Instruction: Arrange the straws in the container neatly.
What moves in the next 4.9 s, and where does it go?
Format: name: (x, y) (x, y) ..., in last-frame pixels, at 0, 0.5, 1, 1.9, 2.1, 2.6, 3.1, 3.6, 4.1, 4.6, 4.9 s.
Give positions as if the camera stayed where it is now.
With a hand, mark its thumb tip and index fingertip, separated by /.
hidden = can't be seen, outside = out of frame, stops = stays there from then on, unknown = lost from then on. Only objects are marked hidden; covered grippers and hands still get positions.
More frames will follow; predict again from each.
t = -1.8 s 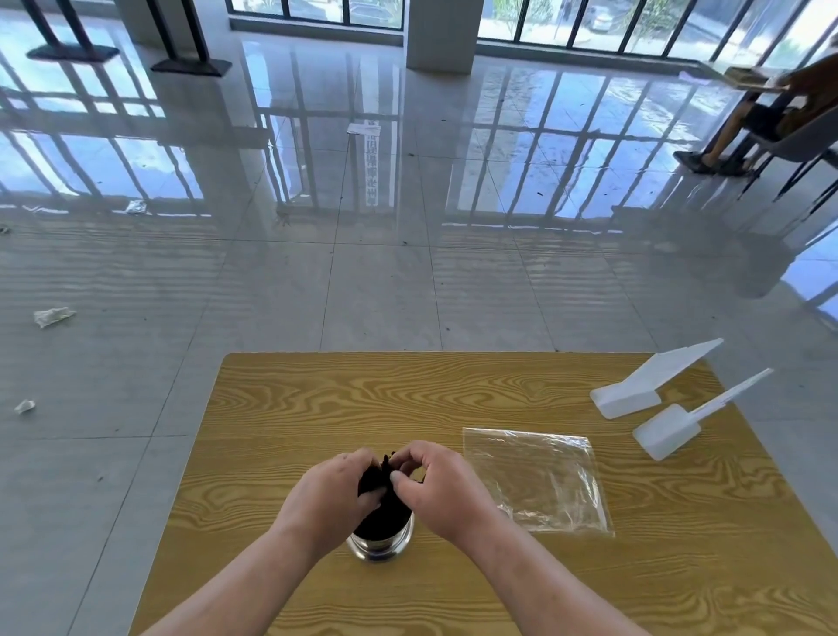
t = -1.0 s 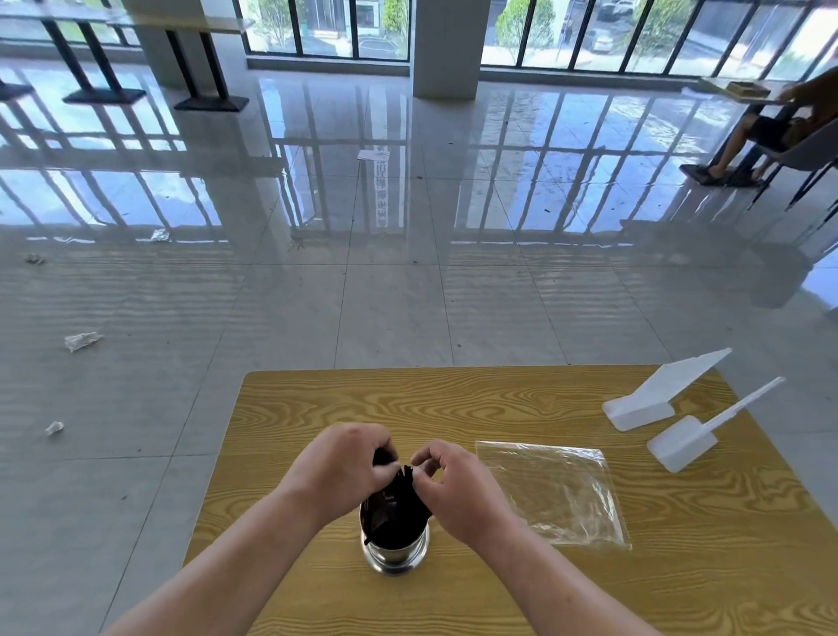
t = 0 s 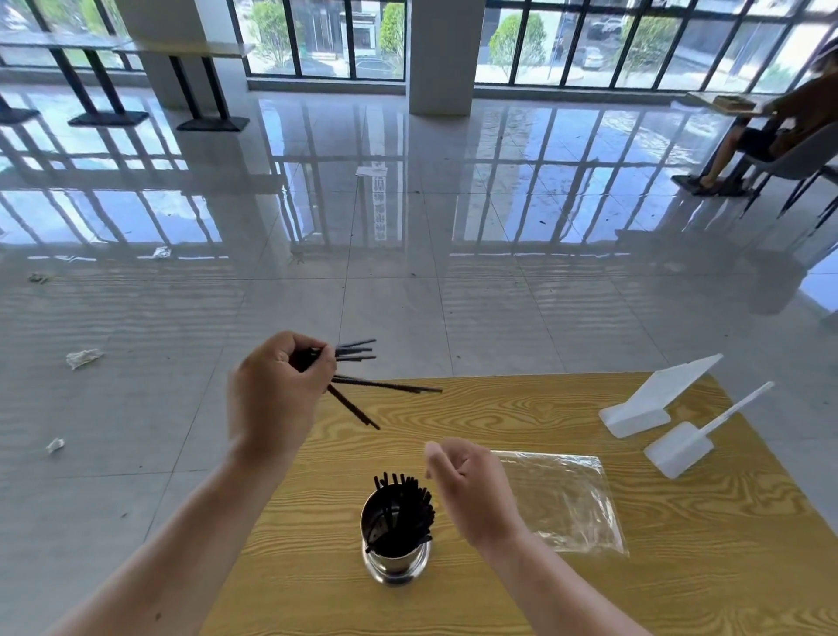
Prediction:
bunch of black straws: (338, 370) (422, 420) (427, 449) (409, 512) (416, 506) (411, 518) (399, 506) (389, 484) (385, 470) (384, 437) (409, 401)
left hand: (329, 348)/(326, 358) (378, 417)/(375, 422) (376, 477)/(372, 469) (435, 555)/(400, 452) (433, 520)/(418, 462) (418, 501)/(417, 496) (412, 472)/(402, 470) (403, 442)/(391, 442) (393, 418)/(382, 418) (388, 394)/(379, 392) (415, 396)/(404, 393)
right hand: (424, 444)/(438, 486) (437, 384)/(404, 412) (418, 417)/(425, 449) (421, 499)/(412, 504) (426, 489)/(416, 489) (425, 499)/(424, 499) (413, 488)/(412, 494) (408, 481)/(409, 482) (437, 467)/(430, 471) (433, 424)/(397, 496) (434, 411)/(352, 469)

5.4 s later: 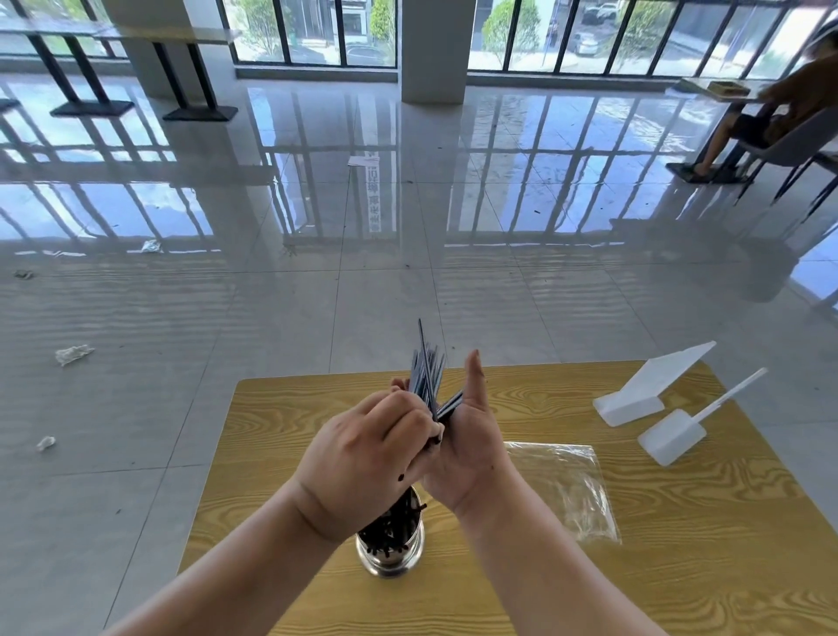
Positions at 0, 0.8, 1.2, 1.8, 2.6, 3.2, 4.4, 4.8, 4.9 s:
bunch of black straws: (424, 388) (465, 406) (436, 417) (388, 453) (392, 434) (399, 440) (408, 451) stops
left hand: (431, 429)/(422, 428) (434, 494)/(415, 407) (431, 496)/(397, 378) (423, 433)/(419, 426) (391, 382)/(400, 413) (395, 389)/(401, 414) (406, 412)/(416, 422) (399, 399)/(396, 421) (407, 404)/(399, 426)
right hand: (465, 347)/(390, 392) (440, 378)/(447, 388) (404, 414)/(401, 411) (370, 460)/(359, 439) (362, 426)/(347, 441) (372, 434)/(358, 436) (388, 441)/(374, 452) (399, 441)/(384, 455) (396, 443)/(385, 459)

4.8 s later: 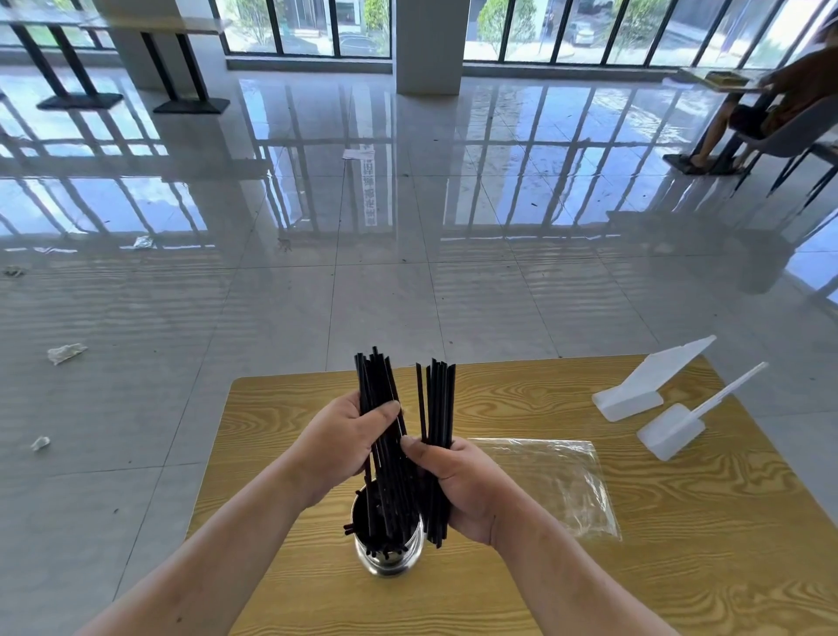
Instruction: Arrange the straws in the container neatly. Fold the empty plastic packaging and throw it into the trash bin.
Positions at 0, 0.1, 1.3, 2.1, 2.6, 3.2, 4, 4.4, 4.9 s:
bunch of black straws: (409, 449) (412, 450) (440, 450) (409, 450) (393, 469) (387, 517) (384, 501) stops
left hand: (397, 400)/(394, 422) (406, 405)/(397, 427) (425, 436)/(411, 426) (414, 408)/(395, 434) (411, 433)/(401, 443) (414, 466)/(387, 468) (423, 451)/(416, 431) (448, 443)/(439, 407) (498, 448)/(474, 392)
right hand: (397, 443)/(383, 457) (394, 445)/(384, 461) (402, 435)/(396, 460) (377, 463)/(388, 478) (385, 469)/(392, 468) (398, 487)/(405, 484) (417, 468)/(422, 466) (443, 453)/(448, 426) (491, 451)/(516, 407)

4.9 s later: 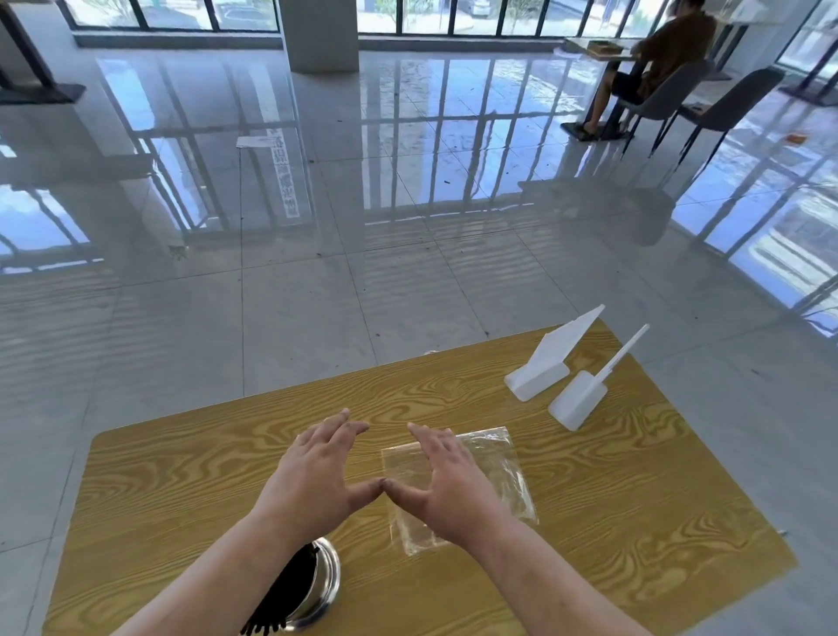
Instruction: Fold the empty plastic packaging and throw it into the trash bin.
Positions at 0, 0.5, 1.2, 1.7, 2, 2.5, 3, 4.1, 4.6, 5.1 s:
clear plastic packaging: (460, 488) (460, 488) (460, 479) (455, 481) (454, 480) (463, 470) (444, 448) (663, 577) outside outside
left hand: (390, 474)/(364, 411) (440, 476)/(407, 407) (470, 509)/(433, 444) (455, 517)/(429, 450) (449, 505)/(431, 464) (463, 473)/(464, 471) (486, 468)/(486, 469) (654, 591)/(645, 537) outside outside
right hand: (381, 480)/(413, 418) (427, 480)/(456, 421) (461, 510)/(486, 455) (469, 499)/(485, 452) (466, 493)/(477, 448) (469, 484)/(482, 451) (476, 465)/(468, 460) (633, 615)/(630, 559) outside outside

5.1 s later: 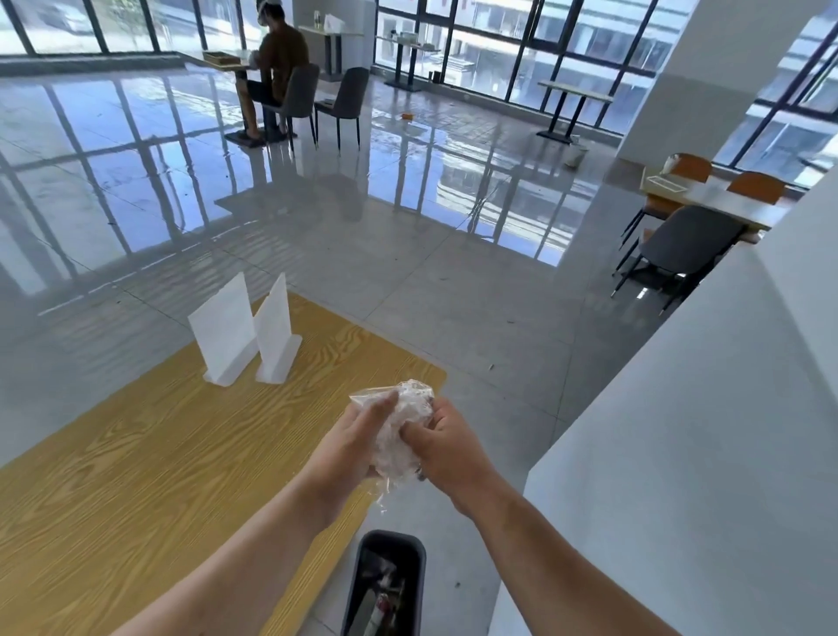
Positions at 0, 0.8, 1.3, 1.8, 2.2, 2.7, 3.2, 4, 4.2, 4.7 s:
clear plastic packaging: (397, 426) (402, 413) (413, 459) (418, 478) (416, 490) (409, 499) (403, 518) (394, 545) (391, 556) (386, 570)
left hand: (399, 393)/(417, 402) (410, 433)/(402, 419) (387, 484)/(363, 438) (366, 495)/(337, 463) (368, 486)/(344, 449) (373, 474)/(350, 437) (373, 477)/(350, 438) stops
right hand: (397, 428)/(393, 412) (398, 402)/(405, 392) (414, 454)/(418, 437) (421, 476)/(425, 459) (421, 487)/(421, 473) (412, 497)/(415, 486) (406, 518)/(406, 508) (398, 545)/(396, 534) (395, 554)/(393, 545) (395, 572)/(393, 558)

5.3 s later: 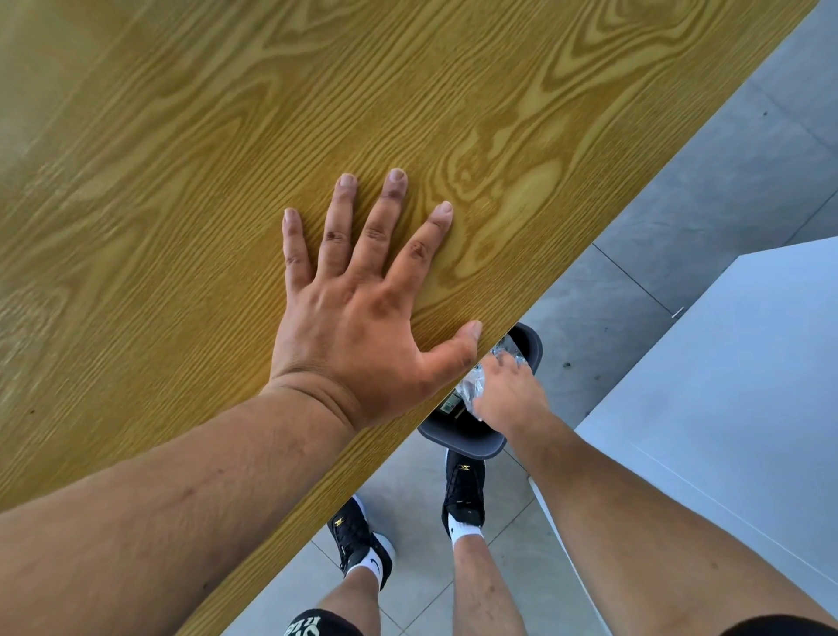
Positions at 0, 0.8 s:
clear plastic packaging: (482, 380) (467, 409)

